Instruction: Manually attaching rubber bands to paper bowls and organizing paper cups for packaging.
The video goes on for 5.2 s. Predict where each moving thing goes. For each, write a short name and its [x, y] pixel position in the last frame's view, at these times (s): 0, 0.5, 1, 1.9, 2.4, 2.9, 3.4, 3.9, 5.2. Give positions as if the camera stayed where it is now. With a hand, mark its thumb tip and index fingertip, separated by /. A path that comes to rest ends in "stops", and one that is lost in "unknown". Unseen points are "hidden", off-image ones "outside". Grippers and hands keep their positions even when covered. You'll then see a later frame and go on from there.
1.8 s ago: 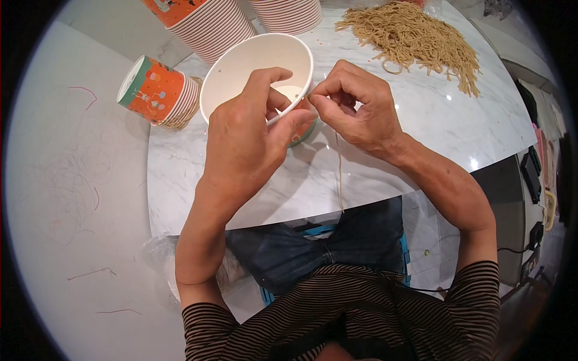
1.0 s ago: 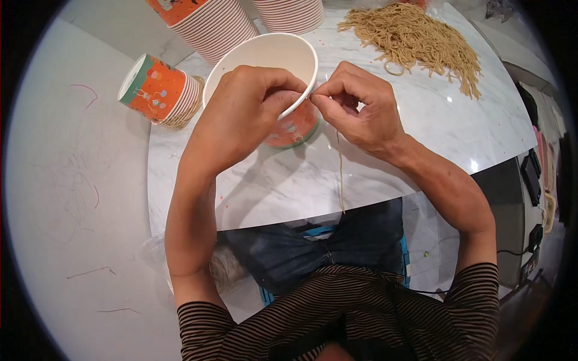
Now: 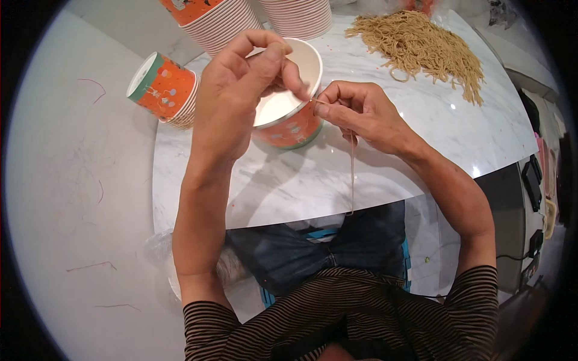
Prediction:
orange paper bowl with white interior: [275, 92] [279, 89] [273, 90] [270, 87] [261, 89] [257, 81] [258, 85] [263, 87] [271, 86]
tan string: [352, 144] [359, 135] [375, 145] [381, 119] [353, 84] [337, 84] [336, 77] [337, 84] [333, 83]
left hand: [278, 46]/[288, 48] [313, 60]/[307, 55] [318, 64]/[312, 61] [332, 78]/[331, 76] [319, 77]/[313, 82] [312, 95]/[313, 95] [316, 85]/[314, 96] [320, 90]/[314, 99] [320, 84]/[318, 79]
right hand: [317, 108]/[320, 116] [338, 83]/[325, 100] [338, 85]/[333, 64] [366, 73]/[360, 71] [357, 86]/[354, 84] [347, 77]/[346, 71] [353, 90]/[341, 81] [346, 89]/[345, 81] [332, 87]/[325, 86]

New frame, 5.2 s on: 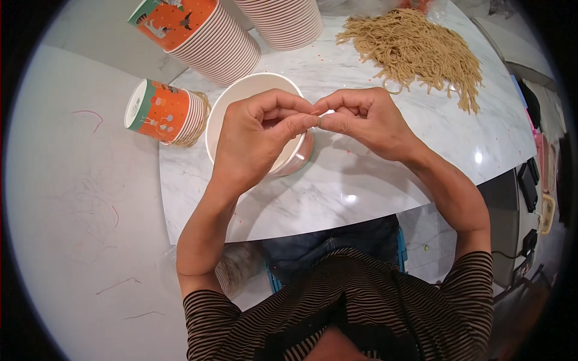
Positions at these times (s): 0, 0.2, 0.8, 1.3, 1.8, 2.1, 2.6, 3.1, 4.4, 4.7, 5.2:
left hand: [308, 120]/[307, 112] [310, 121]/[309, 114] [311, 116]/[311, 113] [306, 115]/[301, 110] [304, 123]/[307, 112] [305, 122]/[303, 118] [312, 118]/[312, 122] [308, 114]/[309, 115] [315, 113]/[312, 113] [313, 110]/[311, 109] [298, 110]/[299, 101]
right hand: [321, 121]/[315, 116] [318, 121]/[313, 113] [320, 123]/[319, 120] [322, 124]/[319, 118] [322, 126]/[322, 119] [327, 124]/[325, 115] [336, 125]/[326, 119] [331, 125]/[324, 114] [331, 121]/[328, 116] [333, 121]/[334, 119] [335, 116]/[333, 114]

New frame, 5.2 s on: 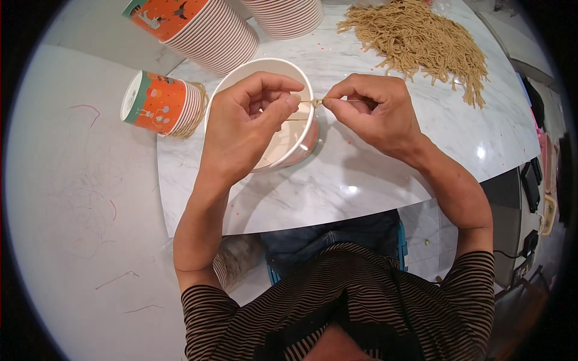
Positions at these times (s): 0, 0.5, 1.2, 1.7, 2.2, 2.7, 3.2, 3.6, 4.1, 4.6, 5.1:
orange paper bowl with white interior: [262, 115] [259, 115] [256, 115] [252, 119] [254, 118] [259, 107] [262, 107] [262, 107] [273, 101] [285, 113] [289, 105]
tan string: [316, 102] [315, 103] [333, 96] [361, 97] [386, 97] [347, 134] [328, 134] [326, 138] [338, 169] [369, 159] [323, 118]
left hand: [296, 99]/[297, 90] [282, 101]/[286, 89] [294, 119]/[302, 96] [337, 111]/[332, 108] [317, 125]/[315, 120] [303, 132]/[305, 107] [308, 135]/[302, 113] [308, 137]/[305, 117] [257, 145]/[263, 137] [275, 201]/[280, 195] [342, 159]/[352, 128]
right hand: [335, 106]/[333, 103] [334, 105]/[334, 103] [350, 92]/[350, 93] [380, 91]/[377, 90] [440, 86]/[428, 90] [358, 117]/[358, 115] [323, 129]/[341, 150] [317, 127]/[341, 154] [377, 198]/[379, 191] [450, 174]/[446, 168] [395, 69]/[364, 83]

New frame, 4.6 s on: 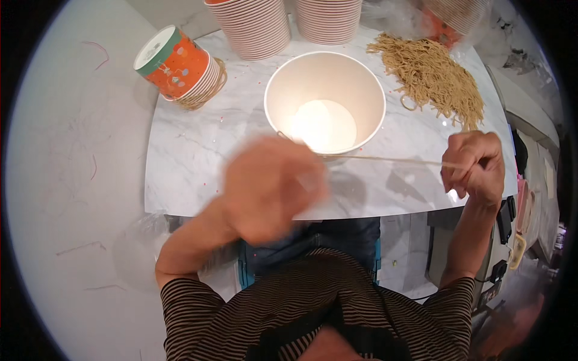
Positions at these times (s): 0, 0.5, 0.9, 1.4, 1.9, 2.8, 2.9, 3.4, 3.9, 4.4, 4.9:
orange paper bowl with white interior: [324, 105] [327, 99] [330, 104] [299, 97] [299, 97] [299, 97] [299, 97] [297, 99] [291, 102] [301, 103] [301, 103]
tan string: [393, 160] [392, 110] [355, 65] [344, 67] [353, 81] [362, 118] [361, 118] [358, 123] [353, 121] [356, 127] [357, 126]
left hand: [303, 181]/[319, 173] [364, 158]/[382, 132] [268, 135]/[293, 132] [347, 141]/[359, 122] [380, 127]/[380, 121] [352, 183]/[350, 180] [344, 185]/[340, 183] [295, 150]/[300, 121] [307, 147]/[309, 123] [318, 147]/[321, 124] [319, 149]/[322, 124]
right hand: [458, 180]/[453, 177] [458, 92]/[426, 96] [412, 58]/[385, 56] [412, 81]/[380, 59] [419, 98]/[385, 67] [368, 179]/[362, 169] [366, 181]/[364, 175] [356, 160]/[356, 158] [348, 150]/[349, 145] stops

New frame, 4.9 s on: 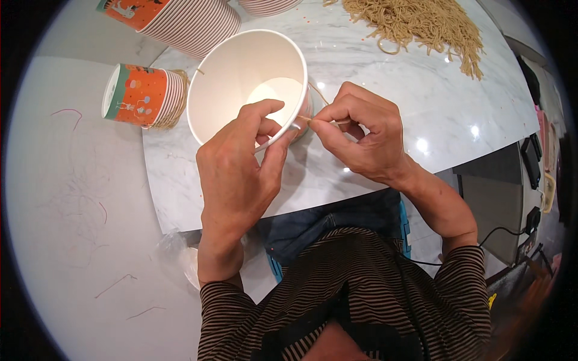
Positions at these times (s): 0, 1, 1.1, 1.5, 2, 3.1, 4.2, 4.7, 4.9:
orange paper bowl with white interior: [251, 91] [250, 96] [251, 96] [251, 93] [250, 96] [265, 79] [263, 79] [255, 79] [254, 80]
tan string: [322, 95] [316, 102] [316, 102] [314, 97] [287, 95] [308, 30] [302, 53] [298, 57] [297, 56]
left hand: [287, 135]/[278, 107] [279, 120]/[291, 105] [283, 119]/[290, 111] [253, 102]/[255, 102] [269, 97]/[266, 92] [312, 132]/[308, 127] [301, 97]/[302, 105] [284, 82]/[288, 90] [282, 82]/[285, 86]
right hand: [318, 124]/[322, 123] [310, 125]/[312, 121] [311, 124]/[313, 120] [321, 113]/[320, 95] [294, 120]/[288, 114] [319, 20]/outside [315, 63]/[310, 53] [314, 94]/[304, 80] [313, 89]/[312, 83]

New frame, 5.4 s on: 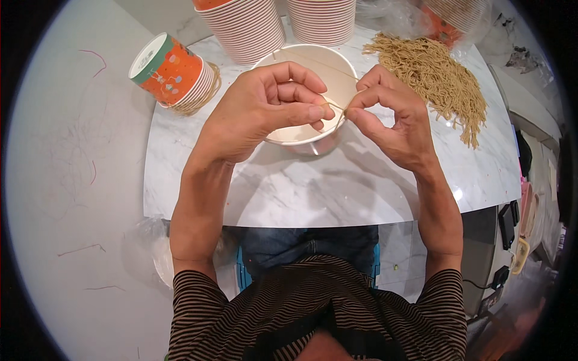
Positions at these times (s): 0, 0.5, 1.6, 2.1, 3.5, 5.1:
orange paper bowl with white interior: [303, 97] [291, 102] [286, 105] [288, 108] [294, 113] [297, 114]
tan string: [348, 79] [347, 90] [324, 94] [321, 95] [332, 107] [335, 107]
left hand: [323, 109]/[320, 92] [315, 126]/[322, 98] [321, 143]/[329, 109] [319, 138]/[322, 118] [320, 142]/[312, 131] [328, 140]/[325, 146]
right hand: [353, 115]/[354, 113] [349, 136]/[346, 132] [342, 140]/[345, 142] [339, 131]/[325, 117] [339, 144]/[339, 143] [342, 143]/[341, 140]

